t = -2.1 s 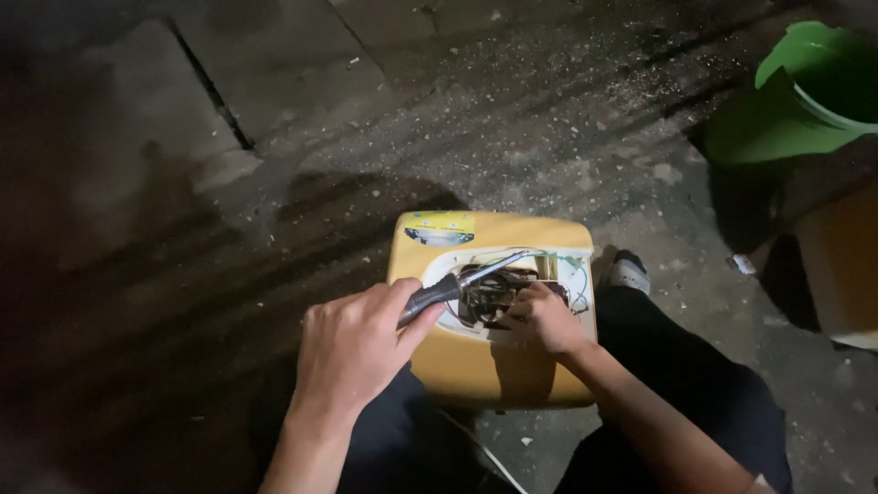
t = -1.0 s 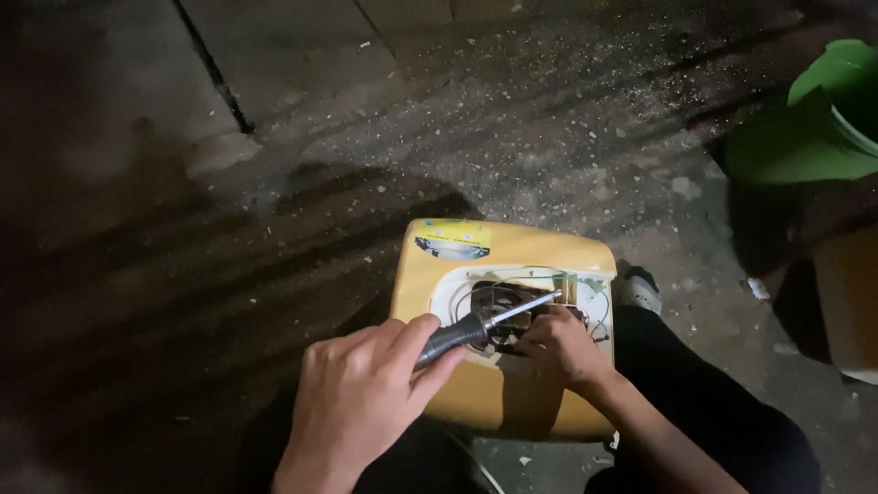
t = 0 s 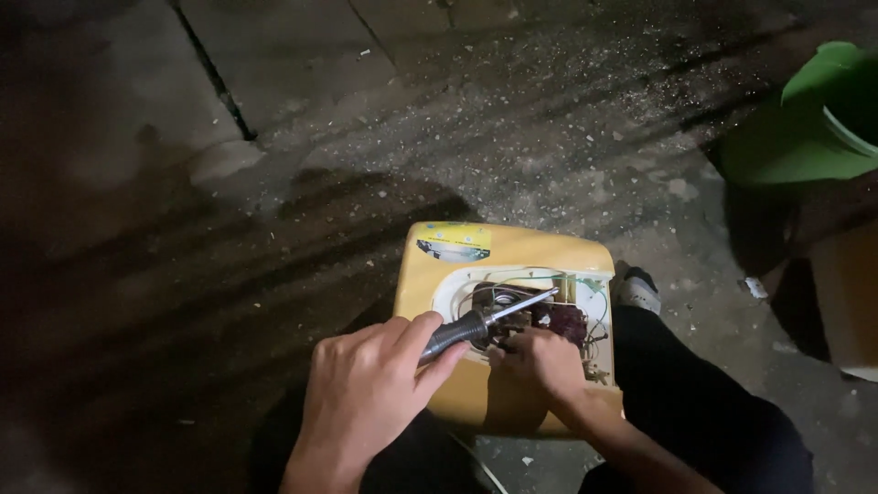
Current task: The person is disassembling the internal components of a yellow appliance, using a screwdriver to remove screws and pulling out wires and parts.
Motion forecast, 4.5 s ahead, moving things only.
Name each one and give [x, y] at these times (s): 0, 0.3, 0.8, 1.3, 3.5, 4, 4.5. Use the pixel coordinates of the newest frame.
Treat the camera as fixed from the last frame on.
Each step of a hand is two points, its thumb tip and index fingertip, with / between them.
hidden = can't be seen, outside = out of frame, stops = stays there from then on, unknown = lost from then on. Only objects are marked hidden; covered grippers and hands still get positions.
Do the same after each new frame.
right hand: [497, 355]/[514, 353] [495, 357]/[508, 359] [514, 352]/[514, 350] [514, 350]/[505, 338] outside unknown

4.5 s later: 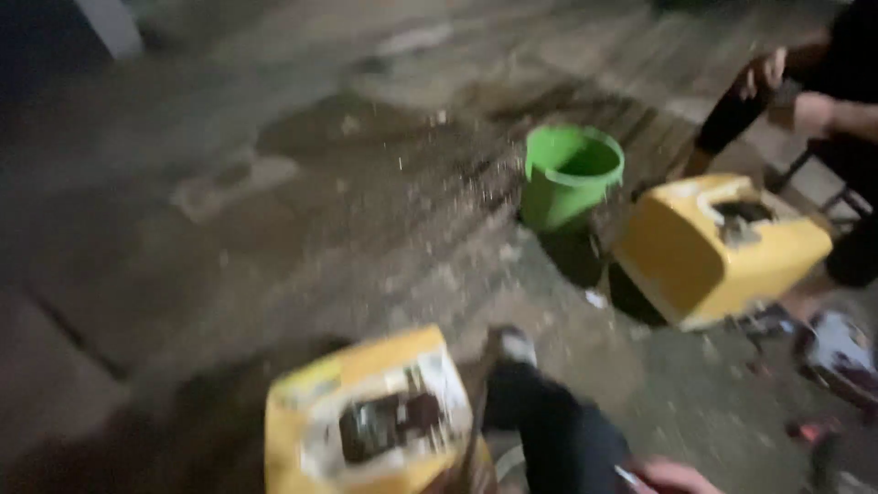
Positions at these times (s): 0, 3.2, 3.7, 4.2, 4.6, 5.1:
black-handled screwdriver: hidden hidden hidden outside [420, 376] [446, 339]
right hand: [609, 471]/[613, 457] [464, 403]/[463, 399] [469, 411]/[460, 408] [465, 406]/[466, 403] [463, 408]/[460, 403] [460, 405]/[455, 404]

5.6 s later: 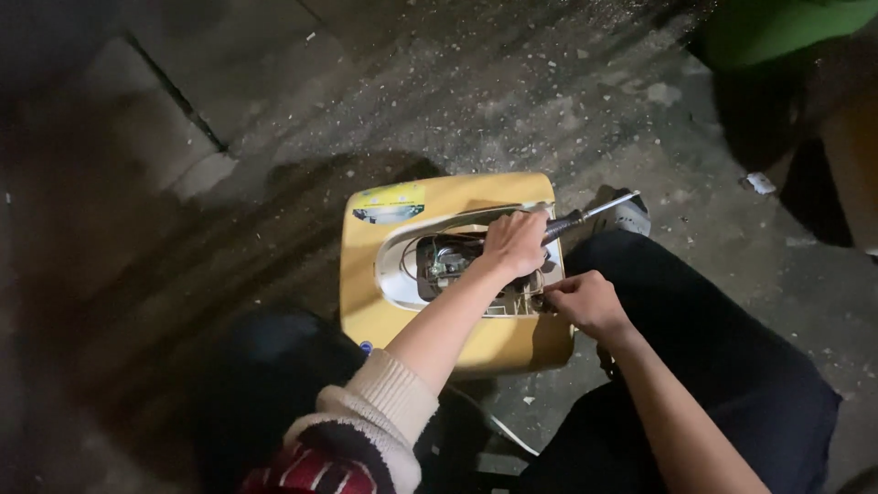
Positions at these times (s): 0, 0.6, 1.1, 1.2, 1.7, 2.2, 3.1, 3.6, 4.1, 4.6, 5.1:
black-handled screwdriver: [568, 222] [569, 228] [568, 247] [571, 249] [570, 257] [565, 249] [566, 233] [566, 243] [565, 243] [518, 266] [537, 256]
left hand: [537, 248]/[538, 236] [544, 256]/[543, 238] [533, 271]/[544, 247] [532, 274]/[544, 247] [527, 279]/[542, 252] [530, 270]/[541, 257] [535, 258]/[543, 247] [535, 261]/[548, 252] [533, 263]/[544, 247] [504, 280]/[498, 239] [546, 267]/[544, 250]

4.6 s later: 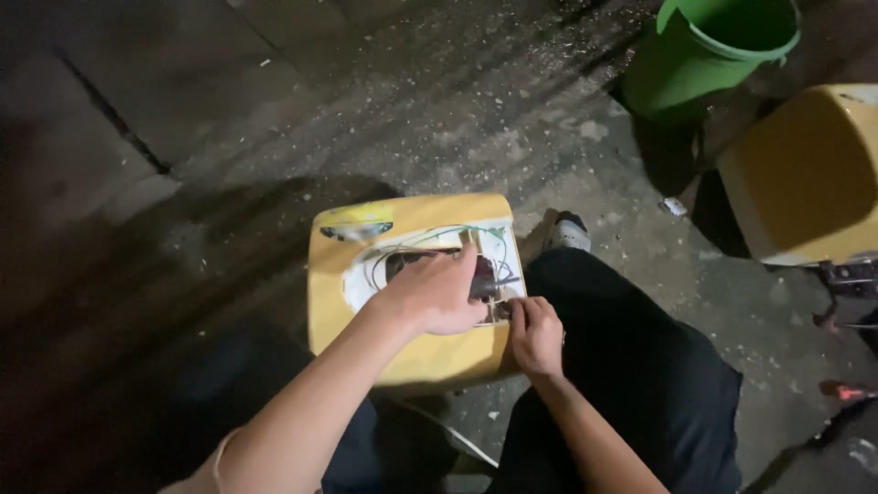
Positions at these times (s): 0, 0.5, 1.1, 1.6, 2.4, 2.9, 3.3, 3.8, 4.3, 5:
black-handled screwdriver: [483, 287] [501, 276] [509, 283] [516, 287] [558, 285] [552, 275] [555, 271] [563, 278] [551, 287] hidden
left hand: [471, 302]/[462, 261] [512, 287]/[508, 270] [521, 292]/[516, 274] [522, 292]/[509, 278] [550, 299]/[571, 270] [560, 276]/[562, 248] [553, 273]/[568, 256] [565, 282]/[580, 263] [558, 282]/[591, 258] [558, 289]/[562, 273]
right hand: [517, 306]/[510, 308] [503, 313]/[510, 308] [495, 315]/[507, 309] [492, 313]/[509, 311] [502, 314]/[510, 294] [537, 311]/[532, 279] [524, 302]/[530, 275] [516, 299]/[534, 269] [522, 302]/[536, 275] [524, 304]/[535, 281]

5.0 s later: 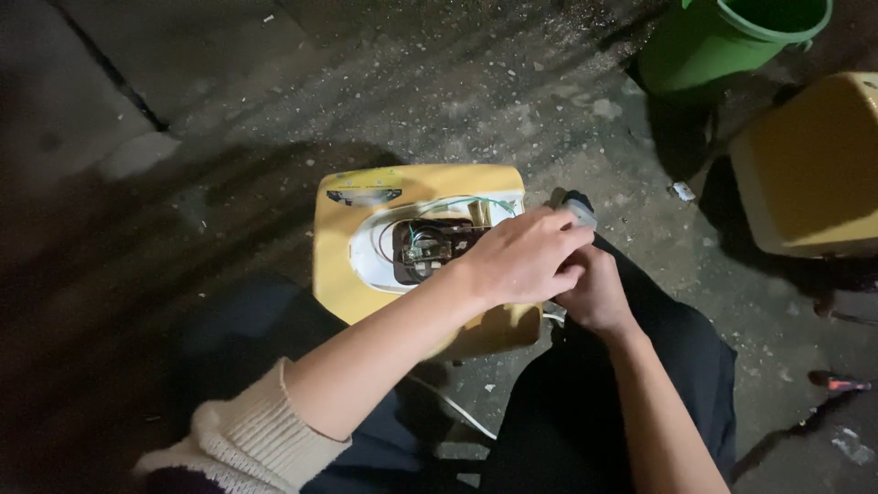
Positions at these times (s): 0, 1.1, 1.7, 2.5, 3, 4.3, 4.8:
black-handled screwdriver: hidden [581, 259] [568, 254] [572, 245] hidden hidden [497, 276]
left hand: [577, 262]/[582, 247] [583, 263]/[598, 249] [578, 261]/[596, 227] [574, 253]/[581, 225] [575, 240]/[556, 230] [519, 265]/[497, 248] [482, 283]/[470, 259]

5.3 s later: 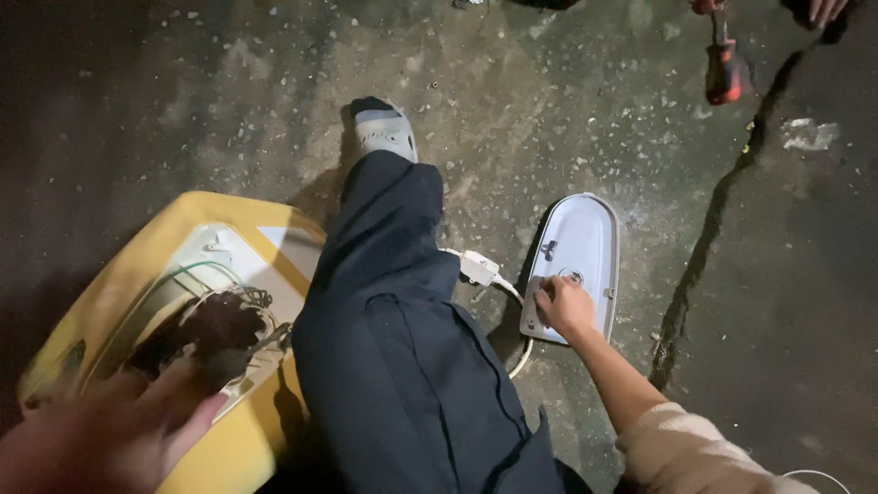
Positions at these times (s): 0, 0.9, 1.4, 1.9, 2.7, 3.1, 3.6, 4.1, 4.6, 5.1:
black-handled screwdriver: [233, 364] [152, 437] [190, 393] hidden hidden hidden [130, 380] [155, 382] [173, 373] [193, 362]
left hand: [195, 422]/[201, 371] [142, 450]/[132, 438] [184, 404]/[174, 401] [177, 380]/[171, 377] [165, 372]/[160, 368] [169, 373]/[162, 369] [138, 401]/[135, 382] [155, 394]/[139, 376] [208, 324]/[186, 296] [122, 413]/[122, 360]
right hand: [542, 294]/[550, 290] [520, 224]/[531, 193] [291, 339]/[276, 311] [295, 326]/[280, 311] [283, 319]/[269, 305] [284, 328]/[272, 316] [282, 330]/[284, 311] [275, 332]/[266, 273] [288, 329]/[296, 300] [251, 377]/[238, 339]

